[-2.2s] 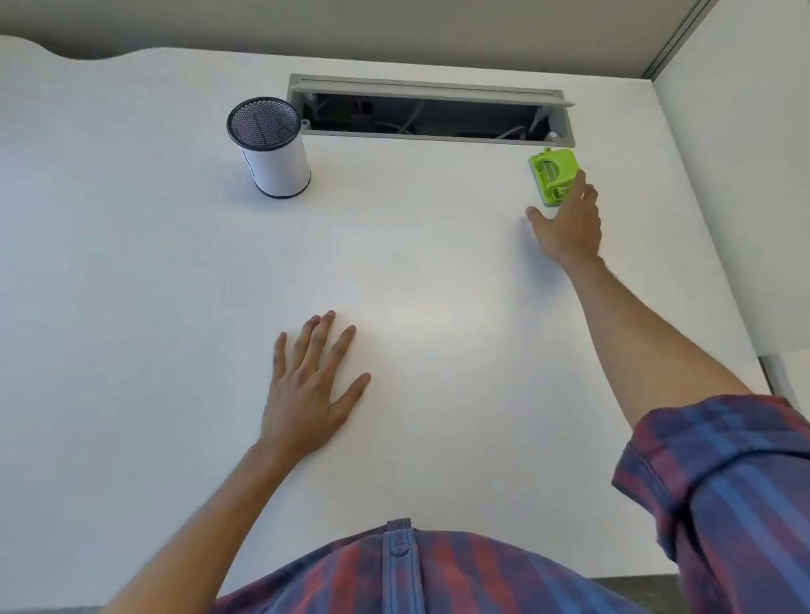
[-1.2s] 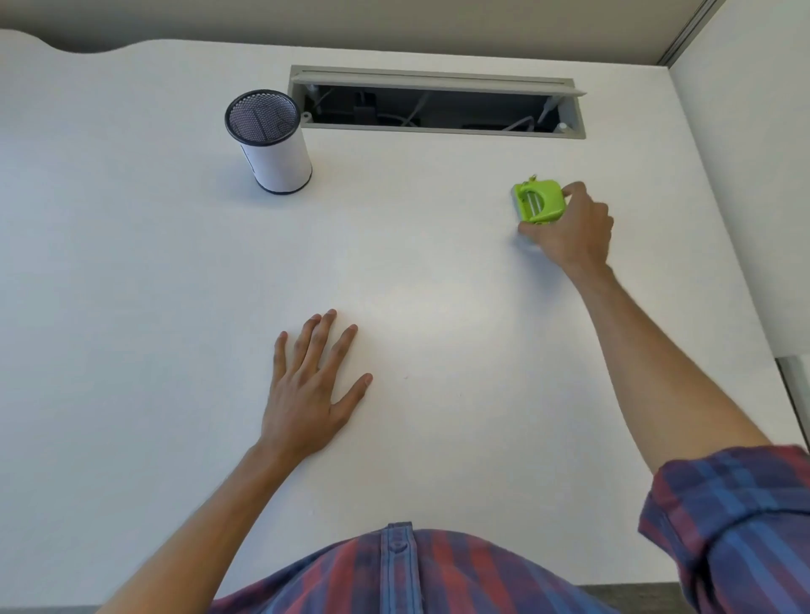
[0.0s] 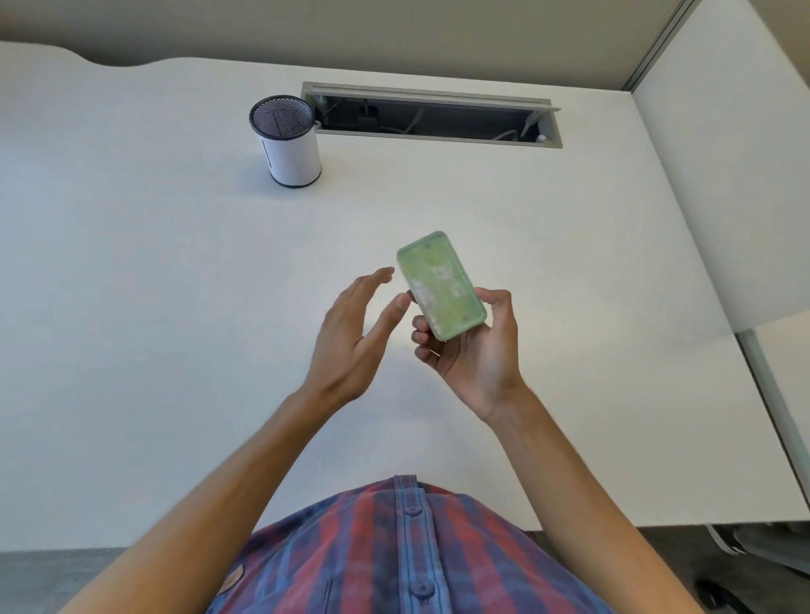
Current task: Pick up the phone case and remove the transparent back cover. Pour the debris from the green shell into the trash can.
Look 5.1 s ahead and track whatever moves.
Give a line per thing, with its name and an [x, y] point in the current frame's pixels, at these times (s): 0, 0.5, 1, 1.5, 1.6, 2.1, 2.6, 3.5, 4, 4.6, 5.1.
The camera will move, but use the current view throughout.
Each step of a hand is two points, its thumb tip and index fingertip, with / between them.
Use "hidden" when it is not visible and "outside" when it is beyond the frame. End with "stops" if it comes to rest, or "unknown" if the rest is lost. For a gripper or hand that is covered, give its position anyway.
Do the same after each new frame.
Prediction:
green hole punch (green shell): [442, 286] [435, 296] [398, 288] [393, 305] [395, 306] [397, 308] [401, 317] [404, 318] [397, 327] [402, 330] [417, 329]
transparent plastic cover: [440, 286] [437, 295] [398, 288] [392, 305] [395, 307] [396, 306] [447, 290] [458, 273] [469, 323] [465, 335] [462, 323]
left hand: [401, 294]/[398, 272] [413, 285]/[423, 306] [376, 262]/[406, 272] [366, 265]/[404, 285] [362, 263]/[405, 285] [355, 264]/[409, 294] [361, 270]/[411, 286] [364, 272]/[407, 287] [358, 281]/[400, 292] [370, 283]/[405, 297] [383, 278]/[423, 297]
right hand: [468, 289]/[406, 299] [461, 301]/[402, 318] [414, 339]/[429, 302] [394, 347]/[402, 322] [392, 350]/[400, 324] [405, 339]/[405, 323] [498, 307]/[479, 301] [515, 298]/[495, 296] [497, 339]/[489, 346] [485, 344]/[489, 351] [432, 311]/[398, 322]

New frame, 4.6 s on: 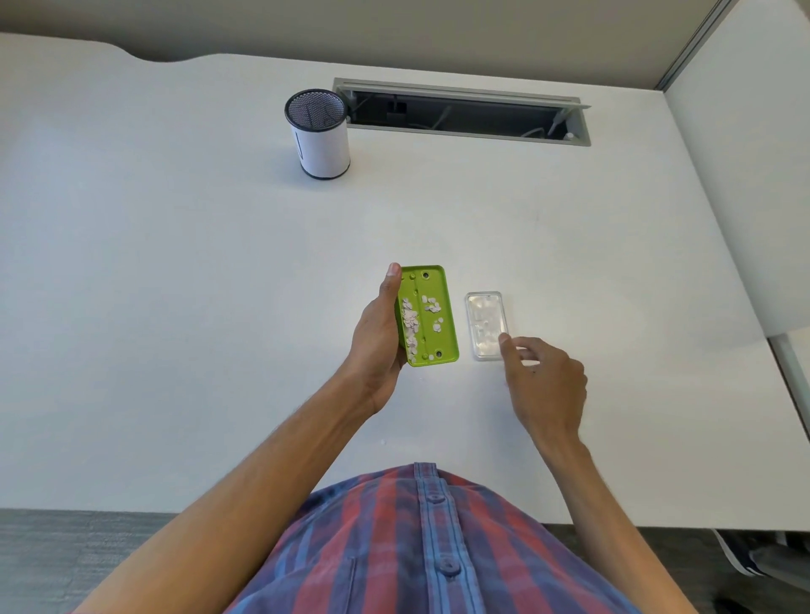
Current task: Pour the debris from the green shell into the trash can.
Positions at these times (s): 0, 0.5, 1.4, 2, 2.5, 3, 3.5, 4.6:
green hole punch (green shell): [428, 315] [444, 314] [449, 296] [464, 264] [467, 249] [466, 243] [469, 244] [427, 271]
transparent plastic cover: [487, 325] [464, 317] stops
small white and black mesh trash can: [319, 134] [319, 134] [319, 134] [319, 134] [318, 129] [318, 163] [368, 258] [396, 313]
left hand: [398, 269]/[431, 284] [411, 263]/[450, 284] [388, 248]/[430, 290] [342, 193]/[298, 185] [347, 148]/[286, 118] [345, 181]/[306, 162] [392, 290]/[356, 246] [419, 340]/[381, 288]
right hand: [507, 335]/[511, 343] [459, 296]/[425, 306] [475, 298]/[441, 297] [488, 263]/[456, 266] [487, 246]/[451, 254] [486, 244]/[448, 245] [492, 246]/[452, 242] [440, 282]/[443, 246]

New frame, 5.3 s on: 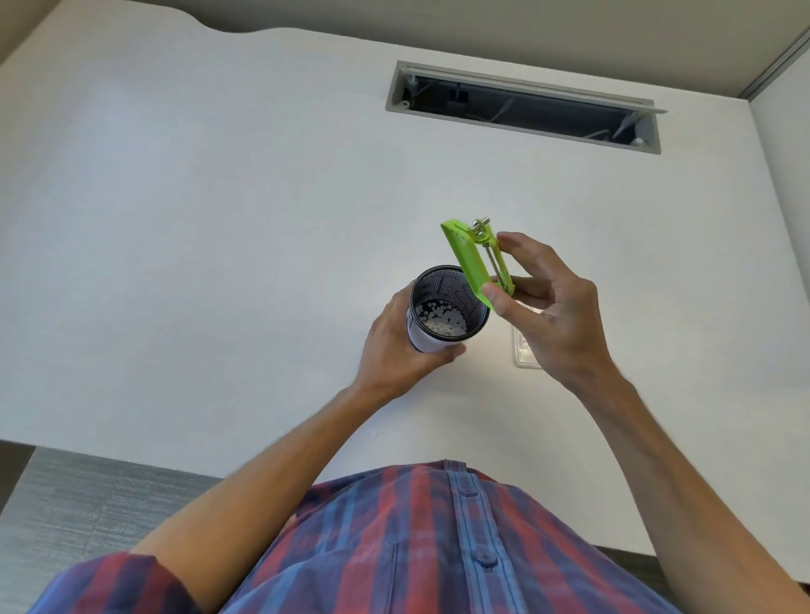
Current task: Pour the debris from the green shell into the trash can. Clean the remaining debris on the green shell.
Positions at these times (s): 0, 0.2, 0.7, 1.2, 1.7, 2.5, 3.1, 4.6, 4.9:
green hole punch (green shell): [477, 260] [497, 252] [519, 243] [465, 252] [468, 255] [467, 246] [469, 256] [453, 235] [459, 241]
small white and black mesh trash can: [447, 310] [446, 314] [468, 334] stops
left hand: [465, 342]/[433, 280] [456, 359]/[419, 283] [437, 278]/[416, 239] [452, 228]/[464, 206] [457, 234]/[465, 193] [452, 224]/[456, 183] [453, 239]/[462, 195] [430, 212]/[449, 218] [441, 219]/[457, 223]
right hand: [485, 287]/[501, 233] [514, 265]/[519, 238] [540, 250]/[506, 242] [494, 252]/[468, 240] [469, 317]/[465, 289] [474, 315]/[481, 285] [459, 317]/[466, 291] [474, 303]/[471, 281] [475, 293]/[476, 287]

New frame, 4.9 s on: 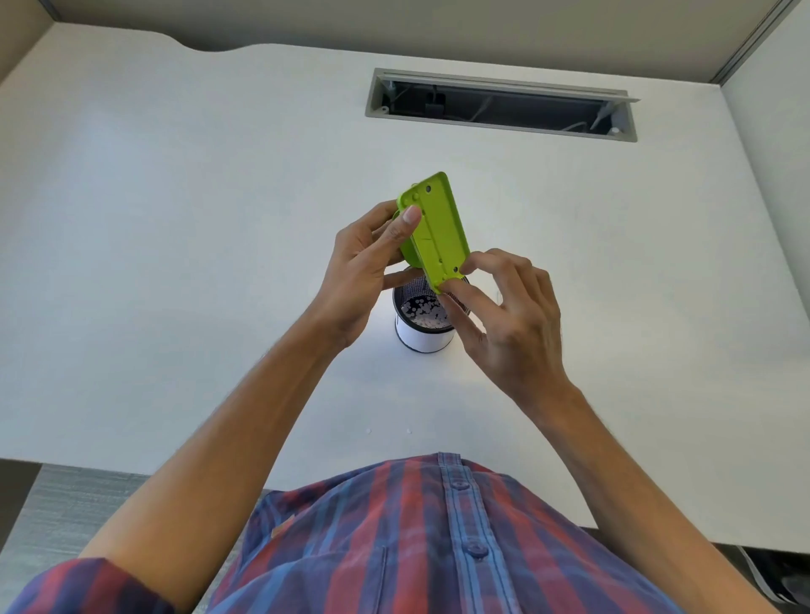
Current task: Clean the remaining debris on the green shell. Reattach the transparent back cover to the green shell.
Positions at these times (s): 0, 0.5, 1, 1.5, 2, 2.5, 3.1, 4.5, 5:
green hole punch (green shell): [434, 233] [432, 237] [418, 236] [428, 258] [434, 267] [456, 285] [450, 287] [441, 284] [460, 256]
transparent plastic cover: hidden hidden [521, 315] [517, 319] [512, 309] [492, 267] [467, 273] [441, 282] [460, 256]
left hand: [414, 212]/[431, 215] [418, 224]/[423, 205] [397, 214]/[414, 221] [392, 233]/[426, 245] [397, 242]/[427, 248] [431, 260]/[451, 265] [434, 263]/[451, 276] [409, 258]/[441, 267] [448, 282]/[443, 281]
right hand: [453, 282]/[455, 277] [457, 300]/[458, 291] [506, 286]/[518, 266] [512, 330]/[536, 325] [516, 311]/[515, 314] [506, 280]/[501, 278] [462, 287]/[461, 270] [482, 299]/[473, 297] [493, 284]/[488, 277]

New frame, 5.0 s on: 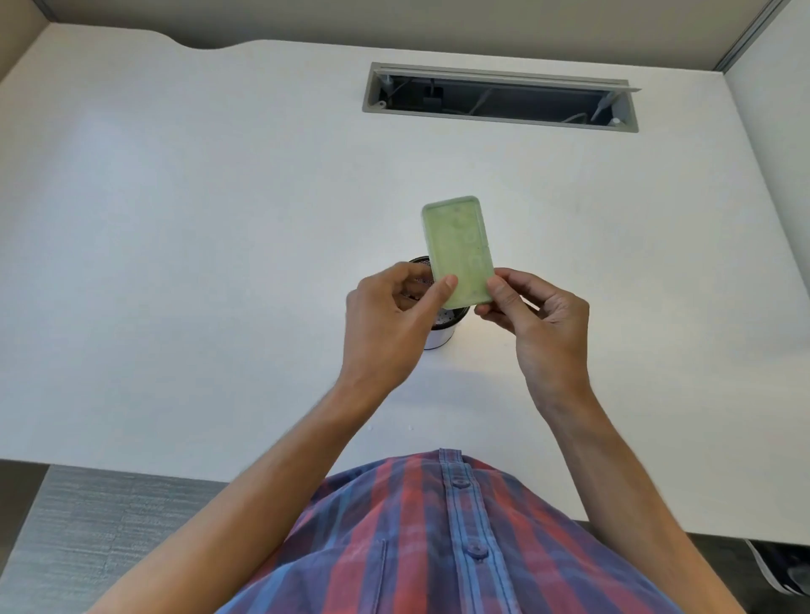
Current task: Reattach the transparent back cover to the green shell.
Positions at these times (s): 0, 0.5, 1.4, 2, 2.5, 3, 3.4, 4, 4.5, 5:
green hole punch (green shell): [458, 252] [455, 244] [479, 263] [481, 285] [478, 305] [456, 275] [452, 279] [453, 284] [532, 251] [553, 261]
transparent plastic cover: [458, 252] [455, 244] [479, 263] [481, 285] [478, 305] [456, 275] [450, 279] [434, 292] hidden hidden
small white and black mesh trash can: [438, 319] [438, 319] [438, 319] [438, 319] [438, 319] [438, 319] [438, 319] [438, 319] [438, 319] [434, 298]
left hand: [446, 278]/[441, 277] [438, 281]/[449, 266] [461, 293]/[476, 303] [448, 284]/[465, 287] [455, 276]/[461, 300] [427, 253]/[437, 282] [445, 257]/[435, 249] [423, 252]/[444, 232] [422, 267]/[409, 237] [451, 341]/[394, 261]
right hand: [491, 279]/[486, 272] [483, 278]/[477, 269] [507, 245]/[502, 247] [511, 225]/[502, 231] [488, 243]/[476, 254] [497, 288]/[443, 290] [470, 306]/[467, 268] [442, 329]/[475, 252] [510, 274]/[554, 232] [541, 279]/[579, 245]

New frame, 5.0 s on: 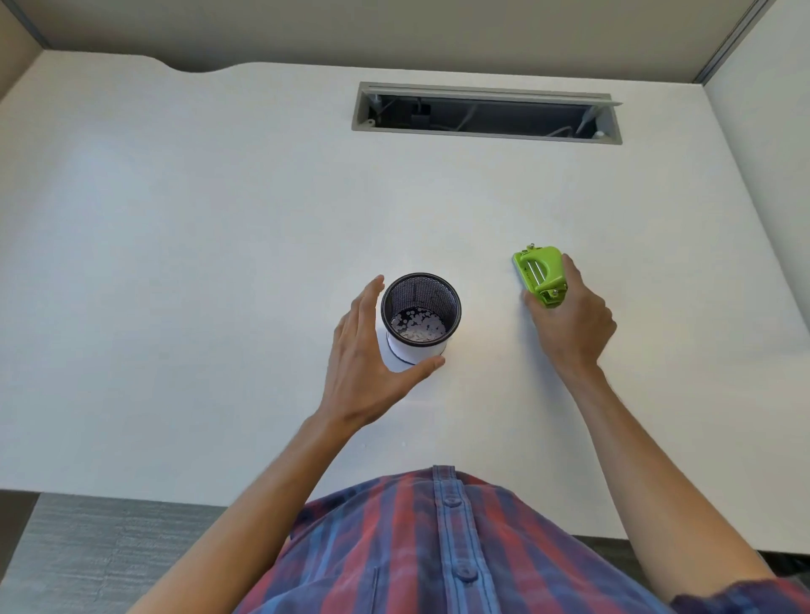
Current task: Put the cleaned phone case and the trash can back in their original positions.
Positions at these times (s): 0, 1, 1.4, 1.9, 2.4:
green hole punch (green shell): [542, 273] [573, 191] [585, 169] stops
small white and black mesh trash can: [419, 319] [422, 306] [407, 277] [380, 195] [364, 134]
left hand: [441, 357]/[383, 279] [434, 350]/[399, 296] [422, 324]/[385, 273] [395, 245]/[362, 212] [378, 185]/[346, 162]
right hand: [531, 292]/[567, 257] [569, 213]/[603, 178] [575, 192]/[613, 164] [565, 221]/[593, 201] [566, 222]/[581, 208]

